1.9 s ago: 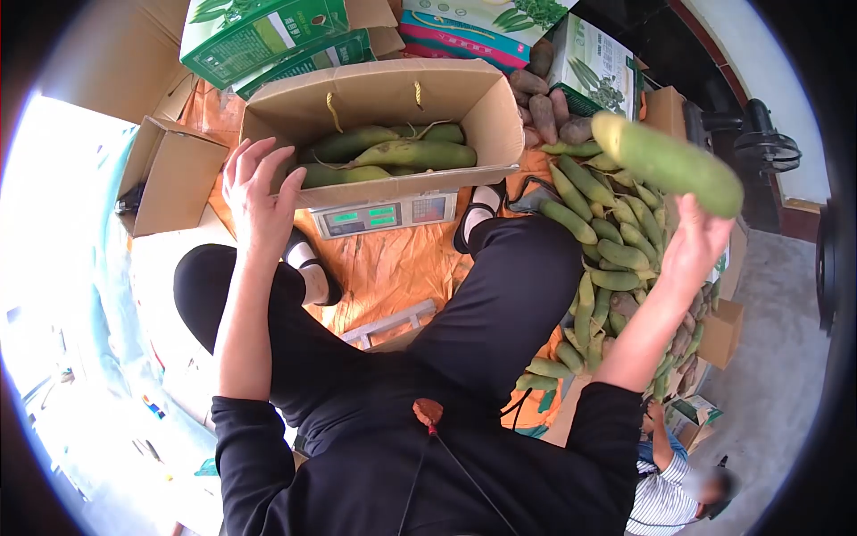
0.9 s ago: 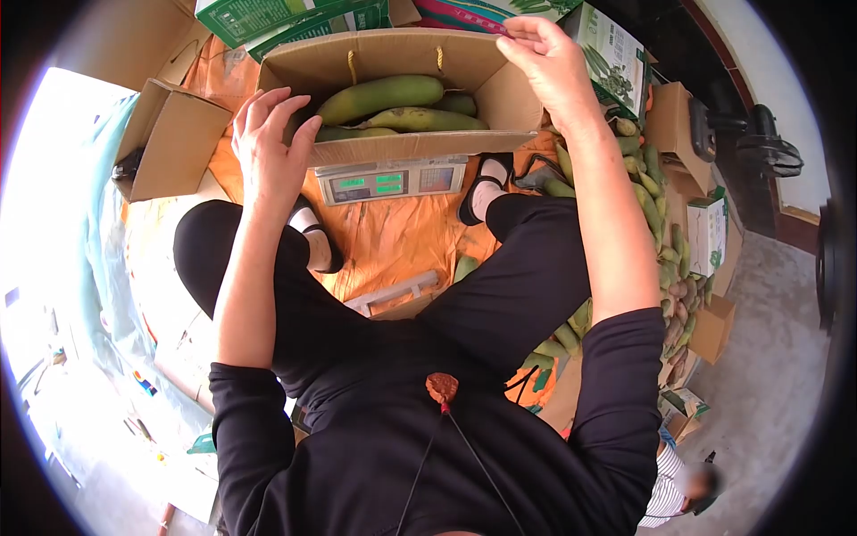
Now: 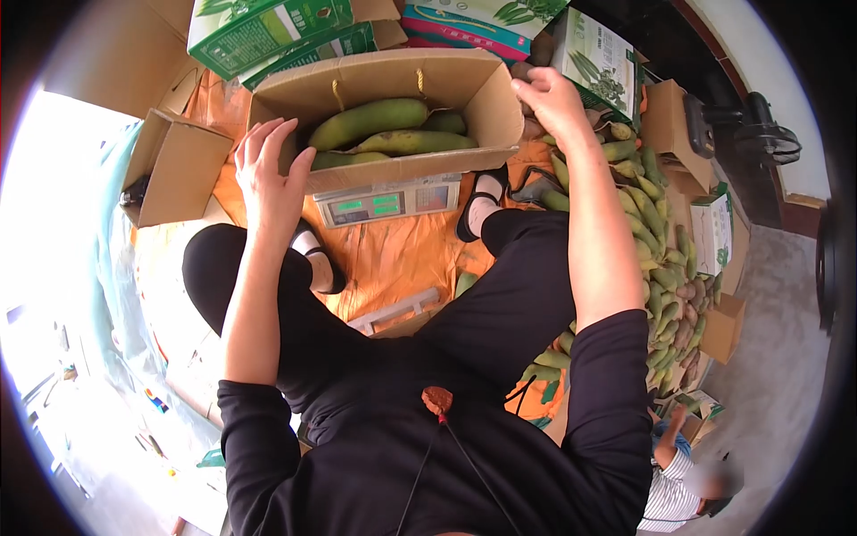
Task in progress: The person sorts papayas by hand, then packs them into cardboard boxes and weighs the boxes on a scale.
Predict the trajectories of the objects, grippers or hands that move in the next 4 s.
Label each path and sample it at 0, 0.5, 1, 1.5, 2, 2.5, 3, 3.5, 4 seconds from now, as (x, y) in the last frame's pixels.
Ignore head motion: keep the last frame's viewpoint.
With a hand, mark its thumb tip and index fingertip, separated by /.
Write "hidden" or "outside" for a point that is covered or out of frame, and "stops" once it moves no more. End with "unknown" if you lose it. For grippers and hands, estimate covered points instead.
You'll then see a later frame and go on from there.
green and white cardboard box with yellow handles: (386, 121) (385, 117) (382, 118) (285, 137) (178, 318) (234, 411) (239, 403) stops
left hand: (304, 152)/(292, 122) (265, 133)/(231, 105) (264, 148)/(251, 154) (197, 203)/(192, 207) (161, 384)/(161, 383) (199, 442)/(200, 442) (206, 340)/(199, 333) (271, 388)/(261, 365) (188, 149)/(191, 123)
right hand: (511, 82)/(527, 76) (500, 111)/(519, 110) (499, 107)/(512, 110) (386, 75)/(409, 78) (196, 277)/(209, 266) (217, 374)/(223, 367) (184, 270)/(190, 264) (308, 166)/(311, 163) (342, 172)/(345, 167)

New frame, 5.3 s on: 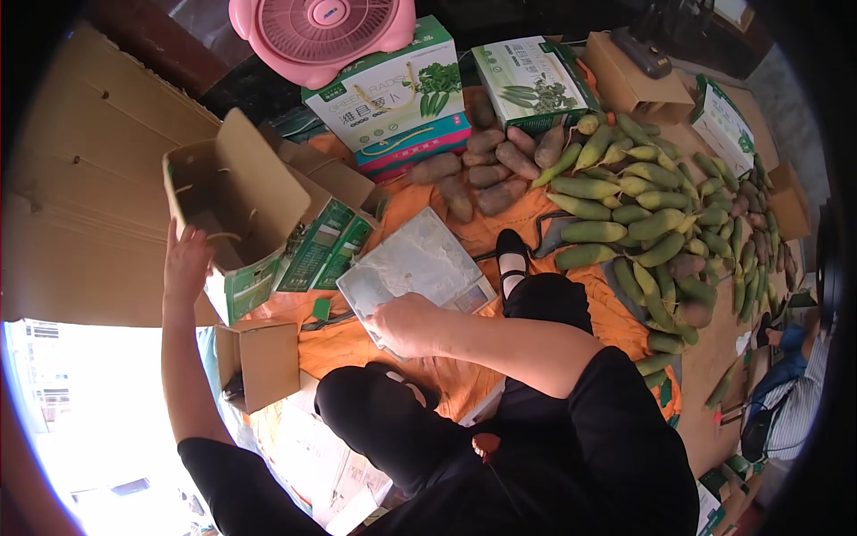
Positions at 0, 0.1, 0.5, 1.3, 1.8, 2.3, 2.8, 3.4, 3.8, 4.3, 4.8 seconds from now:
green and white cardboard box with yellow handles: (234, 214) (216, 230) (231, 301) (357, 265) (361, 257) (363, 243) (362, 263) (351, 270) (360, 268) (367, 265) (374, 264)
slender green papaya: (629, 284) (629, 284) (629, 284) (629, 284) (629, 284) (629, 284) (629, 284) (629, 284) (624, 280) (608, 303) (615, 275)
left hand: (206, 265)/(208, 260) (199, 289)/(199, 281) (248, 338)/(237, 337) (434, 303)/(426, 272) (378, 336)/(372, 328) (377, 337)/(363, 330) (381, 340)/(366, 337) (377, 339)/(363, 338) (376, 341)/(365, 341) stops
right hand: (384, 342)/(382, 333) (388, 338)/(383, 331) (395, 345)/(388, 335) (440, 345)/(425, 330) (439, 350)/(432, 335) (417, 364)/(394, 336) (631, 278)/(632, 275) (641, 290)/(650, 270) (628, 309)/(637, 292) (612, 320)/(619, 299) (610, 295)/(616, 275)

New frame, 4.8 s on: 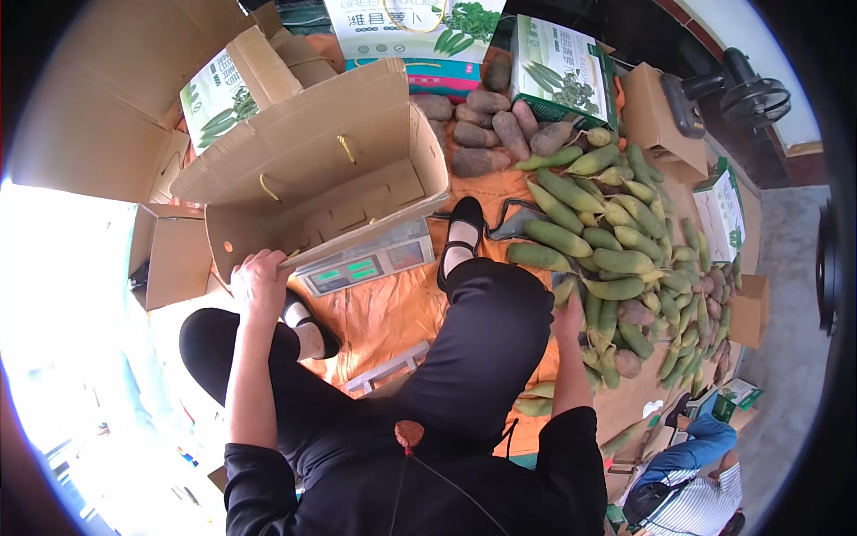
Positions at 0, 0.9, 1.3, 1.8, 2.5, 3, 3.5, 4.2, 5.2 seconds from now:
green and white cardboard box with yellow handles: (319, 181) (322, 185) (318, 188) (322, 197) (317, 192) (317, 199) (299, 199) (316, 192) (319, 199)
slender green papaya: (564, 291) (292, 230) (335, 230) (381, 231) stops
dark green papaya: (538, 256) (538, 256) (538, 256) (538, 256) (532, 270) (554, 230) (273, 183) hidden (314, 220)
left hand: (289, 270)/(284, 262) (287, 288)/(281, 286) (279, 287)/(279, 280) (290, 286)/(282, 284) stops
right hand: (552, 308)/(567, 292) (305, 234)/(295, 217) (317, 246)/(319, 225) (549, 222)/(553, 215) (532, 267)/(533, 258) (541, 252)/(557, 229) (299, 233)/(263, 144) (284, 260)/(276, 239) (563, 239)/(555, 250)

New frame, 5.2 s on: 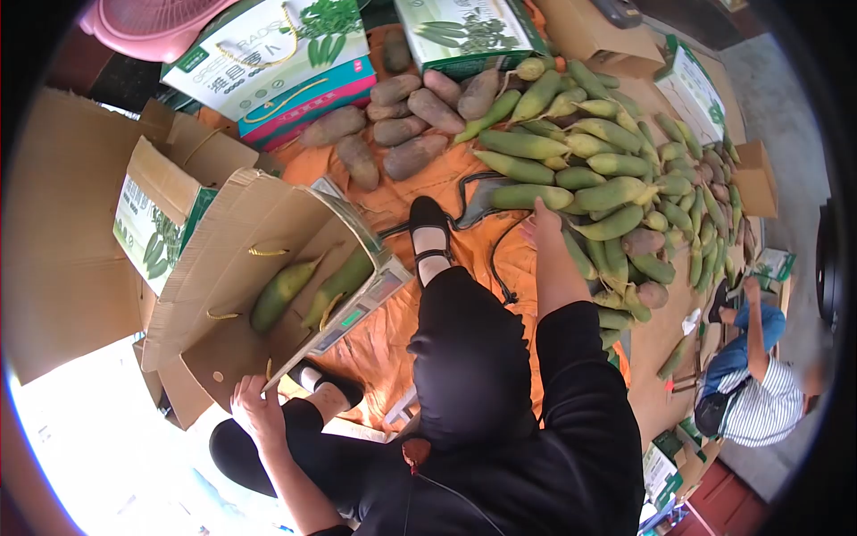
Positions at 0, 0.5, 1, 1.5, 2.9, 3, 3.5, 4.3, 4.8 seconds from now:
green and white cardboard box with yellow handles: (261, 292) (262, 284) (255, 297) (246, 313) (272, 286) (272, 284) (275, 288) stops
green papaya: (530, 197) (529, 196) (502, 135) (213, 324) (318, 257) stops
orange tarp with black zipper: (502, 261) (502, 261) (502, 261) (502, 261) (502, 261) (502, 261) (481, 258) (487, 257) (492, 258)
right hand: (536, 196)/(533, 209) (532, 182)/(535, 193) (506, 141)/(516, 113) (242, 345)/(202, 317) (512, 227)/(523, 207) (503, 221)/(508, 200) (509, 199)/(510, 189) (514, 203)/(517, 206) (526, 211)/(538, 203)

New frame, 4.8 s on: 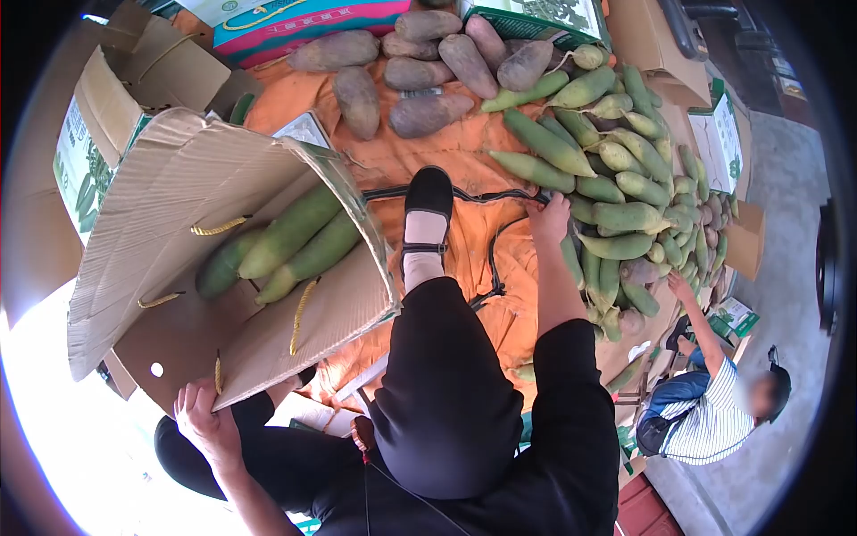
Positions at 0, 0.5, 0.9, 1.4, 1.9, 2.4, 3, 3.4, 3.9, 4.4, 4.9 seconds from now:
green and white cardboard box with yellow handles: (234, 265) (233, 266) (232, 264) (232, 263) (233, 265) (228, 266) (222, 260) stops
small green papaya: (572, 263) (572, 263) (572, 263) (572, 263) (572, 263) (572, 263) (572, 263) (572, 263) (572, 263) (574, 248) (506, 291)
orange tarp with black zipper: (493, 255) (496, 255) (494, 256) (494, 255) (493, 260) (491, 268) (494, 275) (491, 276) (500, 279) (511, 288) (511, 288)
right hand: (536, 205)/(551, 200) (549, 221)/(552, 204) (517, 215)/(505, 200) (500, 211)/(494, 199) (499, 193)/(505, 189) (501, 233)/(514, 244) (556, 202)/(559, 203) (543, 271)/(562, 263) (529, 266)/(550, 253) (565, 265)/(582, 255) (499, 310)/(520, 291)

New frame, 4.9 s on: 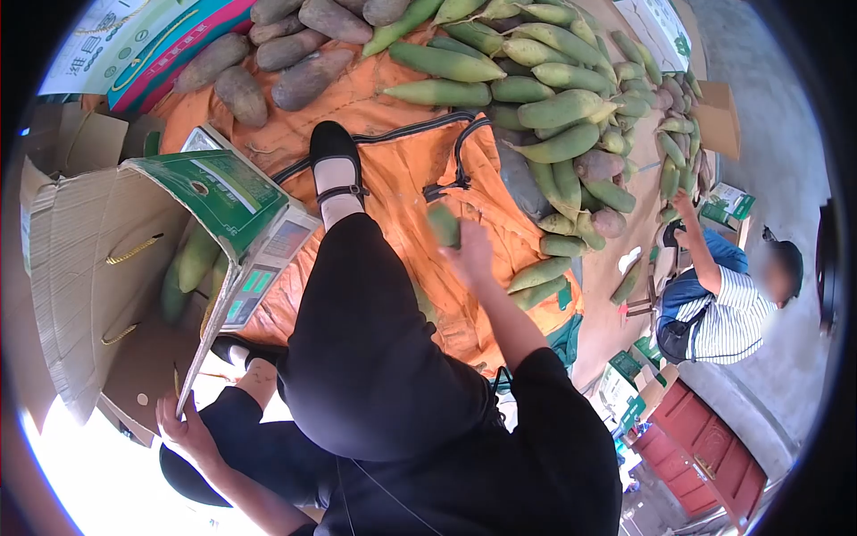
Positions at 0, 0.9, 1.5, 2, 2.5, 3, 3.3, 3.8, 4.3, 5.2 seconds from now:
green and white cardboard box with yellow handles: (154, 284) (153, 288) (155, 288) (157, 290) (157, 285) (136, 302) (131, 319) (131, 317) (139, 307) (145, 298)
plump green papaya: (560, 145) (560, 145) (560, 145) (560, 145) (582, 138) (522, 98) (103, 125) (146, 365) (177, 342) (177, 342)
orange tarp with black zipper: (422, 221) (454, 216) (437, 196) (421, 201) stops
left hand: (185, 394)/(179, 396) (184, 394)/(179, 400) (186, 398)/(181, 402) (185, 396)/(181, 402) (186, 395)/(180, 402) (191, 410)/(183, 402) (188, 411)/(178, 402) (187, 411)/(179, 404) (187, 409)/(181, 405) (185, 404)/(179, 401)
right hand: (447, 247)/(463, 220) (509, 187)/(524, 184) (481, 158)/(505, 141) (521, 152)/(534, 161) (560, 139)/(578, 148) (508, 136)/(537, 96) unknown

